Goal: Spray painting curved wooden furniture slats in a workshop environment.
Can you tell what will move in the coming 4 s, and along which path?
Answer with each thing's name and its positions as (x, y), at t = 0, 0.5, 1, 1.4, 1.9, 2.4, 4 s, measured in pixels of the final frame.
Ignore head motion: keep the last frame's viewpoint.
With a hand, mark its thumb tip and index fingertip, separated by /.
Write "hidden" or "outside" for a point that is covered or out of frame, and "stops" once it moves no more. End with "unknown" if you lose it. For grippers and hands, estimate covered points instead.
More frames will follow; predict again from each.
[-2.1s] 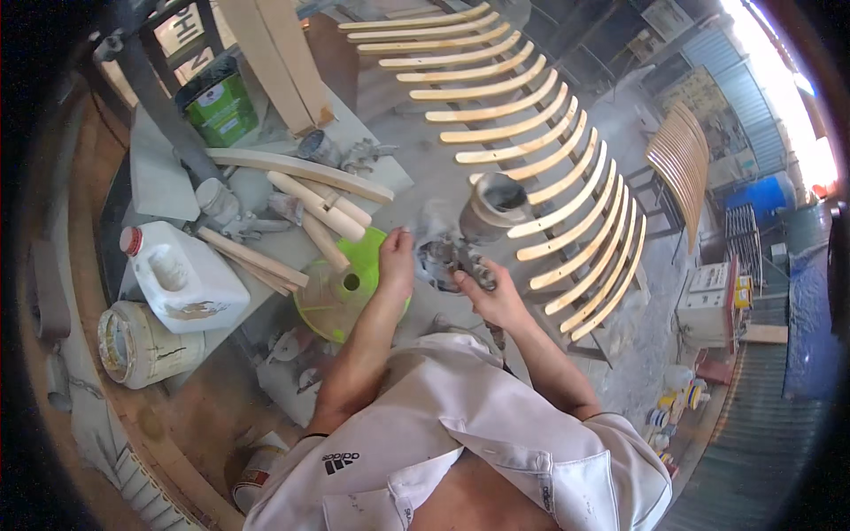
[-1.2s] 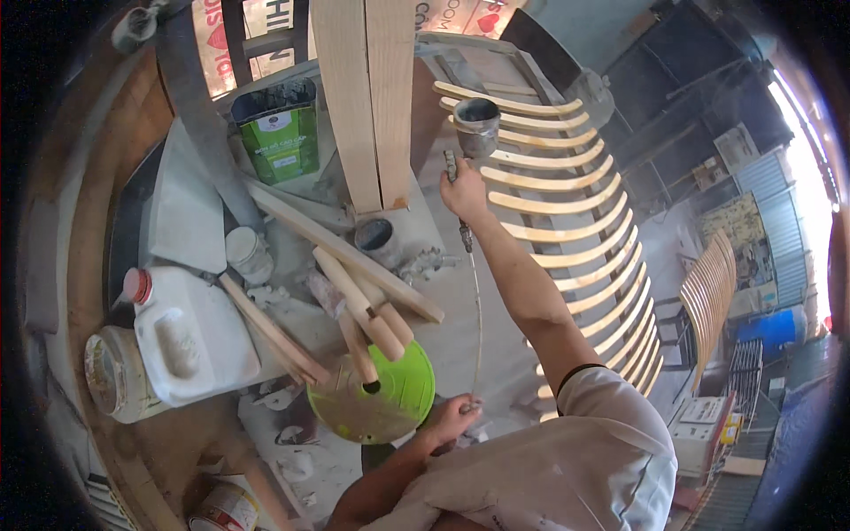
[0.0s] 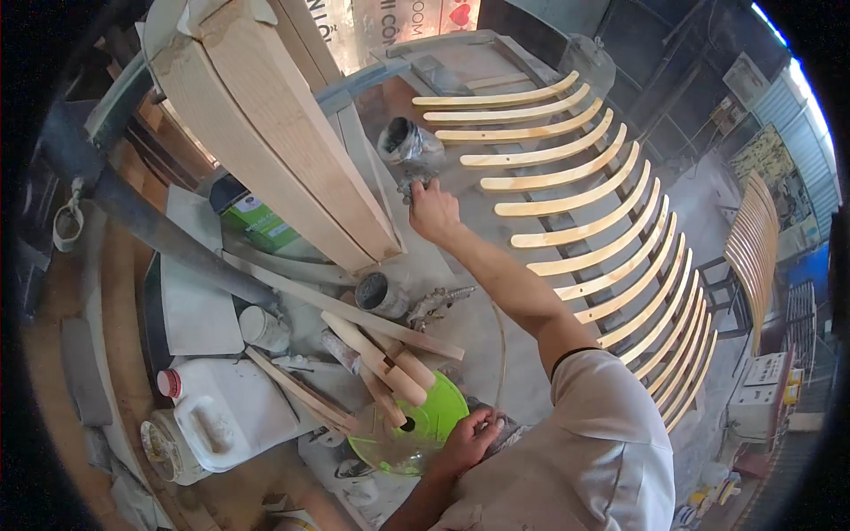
metal spray gun with paint cup: (413, 159) (391, 120) (452, 220) (436, 199) (484, 280) (451, 267) (530, 432)
grey air hose: (503, 352) (486, 344) (522, 427) (511, 408) (528, 471) (508, 463) outside
left hand: (500, 424)/(502, 413) (490, 406)/(487, 395) (498, 479)/(501, 470) (503, 465)/(503, 451) (499, 508)/(500, 496) (492, 502)/(490, 488) outside
right hand: (418, 202)/(419, 191) (396, 167)/(396, 155) (454, 271)/(456, 258) (442, 249)/(439, 233) (485, 327)/(487, 312) (456, 314)/(457, 301) (515, 461)/(519, 446)

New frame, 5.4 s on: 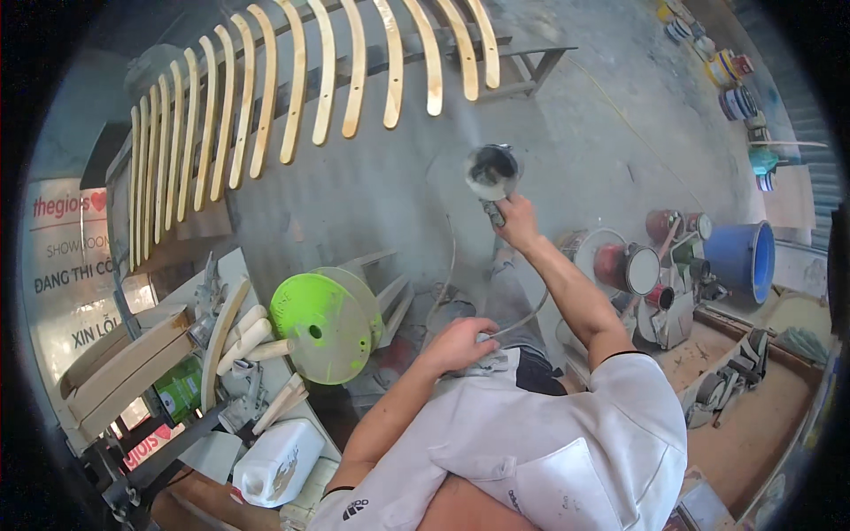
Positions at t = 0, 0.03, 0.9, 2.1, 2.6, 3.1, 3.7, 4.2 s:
metal spray gun with paint cup: (493, 183) (499, 179) (474, 196) hidden outside outside outside outside
grey air hose: (529, 316) (532, 315) (486, 253) (669, 61) outside outside outside outside
left hand: (495, 346)/(493, 331) (497, 344)/(495, 329) (523, 304)/(517, 298) (543, 168)/(539, 174) (645, 116)/(642, 120) (618, 56)/(618, 61) (652, 24)/(651, 27) (631, 14)/(631, 18)
right hand: (494, 219)/(488, 199) (500, 215)/(495, 196) (490, 226)/(482, 210) outside outside outside outside outside

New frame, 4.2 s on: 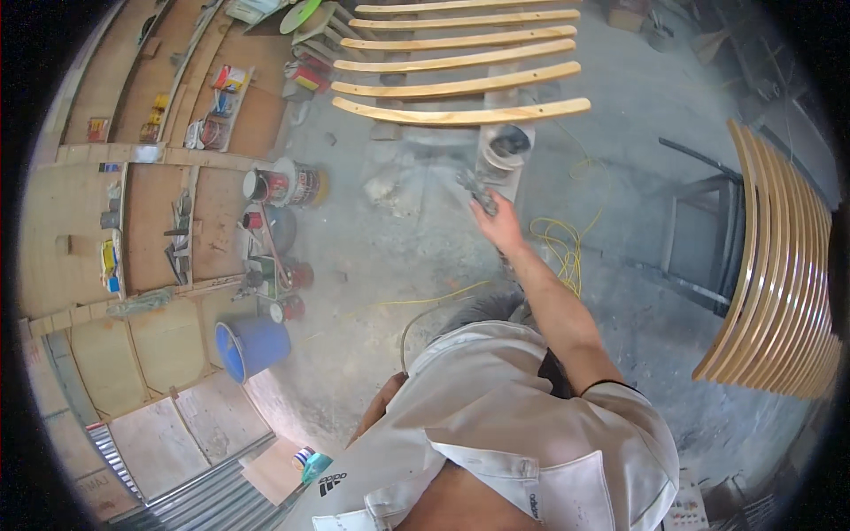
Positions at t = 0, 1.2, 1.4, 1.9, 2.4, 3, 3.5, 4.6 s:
metal spray gun with paint cup: (491, 170) (677, 128) (668, 77) (677, 41) (684, 97) (678, 72) (675, 7) outside
grey air hose: (422, 316) (588, 192) (622, 173) (626, 127) (634, 156) (639, 151) (625, 84) outside
left hand: (412, 377)/(414, 375) (455, 266)/(452, 267) (471, 248)/(470, 250) (471, 253)/(469, 257) (486, 236)/(485, 240) (493, 230)/(492, 233) (495, 208)/(497, 208) (631, 72)/(632, 78)
right hand: (474, 203)/(485, 192) (673, 145)/(679, 152) (663, 91)/(671, 102) (668, 46)/(668, 56) (685, 112)/(686, 123) (677, 86)/(680, 97) (664, 12)/(664, 19) outside

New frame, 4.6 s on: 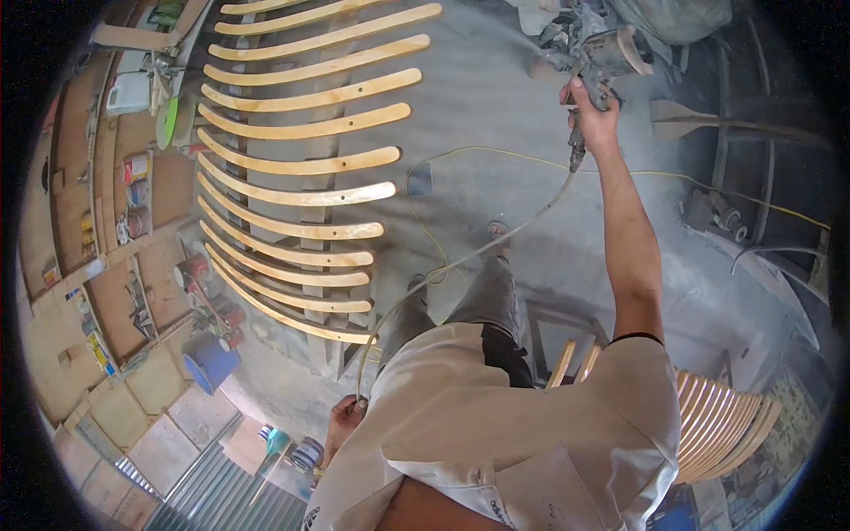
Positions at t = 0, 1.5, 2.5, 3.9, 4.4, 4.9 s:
metal spray gun with paint cup: (594, 64) outside outside outside outside hidden
grey air hose: (465, 260) (575, 27) (613, 27) (593, 17) (608, 37) (605, 29)
left hand: (363, 403)/(366, 403) (500, 229)/(500, 235) (548, 208)/(547, 207) (486, 167)/(486, 173) (497, 165)/(497, 171) (499, 159)/(500, 165)
right hand: (571, 81)/(567, 93) outside outside outside outside outside

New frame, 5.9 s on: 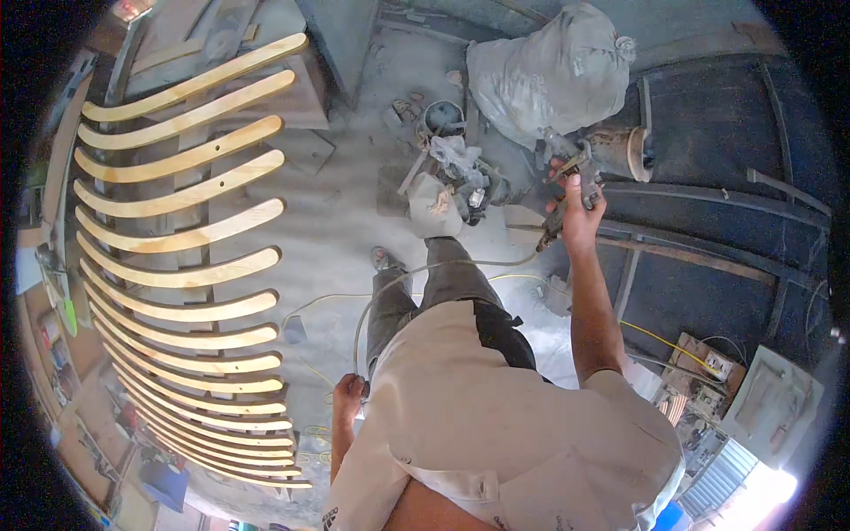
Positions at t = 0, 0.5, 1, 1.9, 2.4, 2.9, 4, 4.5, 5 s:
metal spray gun with paint cup: (588, 159) (582, 145) (595, 181) (545, 100) (538, 118) (547, 88) (491, 36) (491, 25) outside
grey air hose: (438, 264) (438, 277) (435, 285) (406, 230) (392, 222) (400, 215) (369, 216) (351, 196) (394, 145)
left hand: (363, 380)/(364, 384) (381, 385)/(381, 385) (363, 367)/(364, 368) (338, 373)/(336, 377) (337, 377)/(335, 381) (355, 363)/(358, 367) (360, 333)/(363, 336) unknown
right hand: (575, 174)/(565, 164) (564, 165)/(555, 159) (575, 196)/(567, 186) (523, 120)/(515, 114) (518, 132)/(508, 125) (528, 98)/(518, 93) (476, 56)/(464, 56) (482, 41)/(466, 41) (425, 9)/(421, 15)

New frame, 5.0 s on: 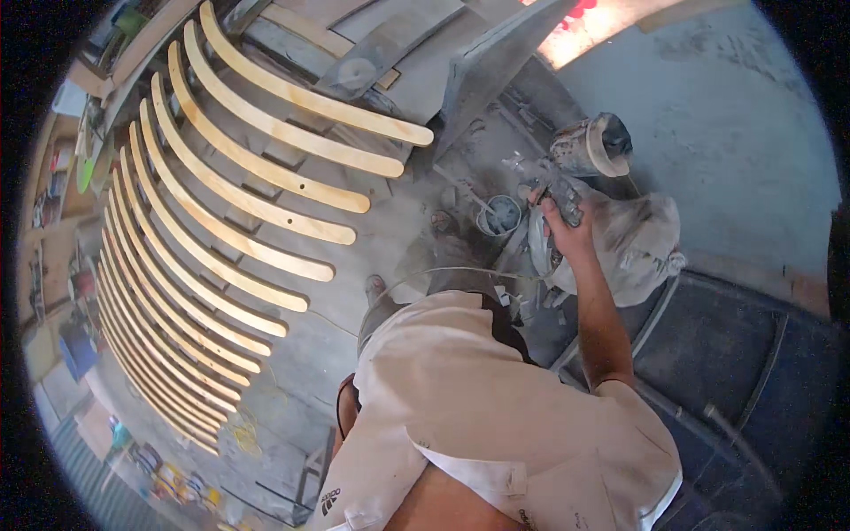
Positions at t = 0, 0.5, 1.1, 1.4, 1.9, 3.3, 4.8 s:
metal spray gun with paint cup: (568, 169) (539, 158) (620, 105) (654, 137) (645, 150) (624, 248) (610, 293)
grey air hose: (445, 269) (434, 272) (488, 216) (587, 202) (608, 212) (553, 260) (538, 282)
large dusty grey board: (491, 69) (491, 69) (491, 69) (491, 69) (491, 69) (503, 71) (545, 118)
left hand: (357, 379)/(363, 381) (388, 388)/(387, 391) (384, 331)/(380, 331) (480, 217)/(465, 220) (529, 28)/(507, 11) (579, 33)/(563, 23) (634, 108)/(635, 96)
right hand: (543, 203)/(537, 198) (543, 191)/(538, 177) (617, 142)/(607, 137) (647, 162)/(629, 157) (636, 171)/(623, 166) (607, 252)/(610, 262) (592, 288)/(590, 298)

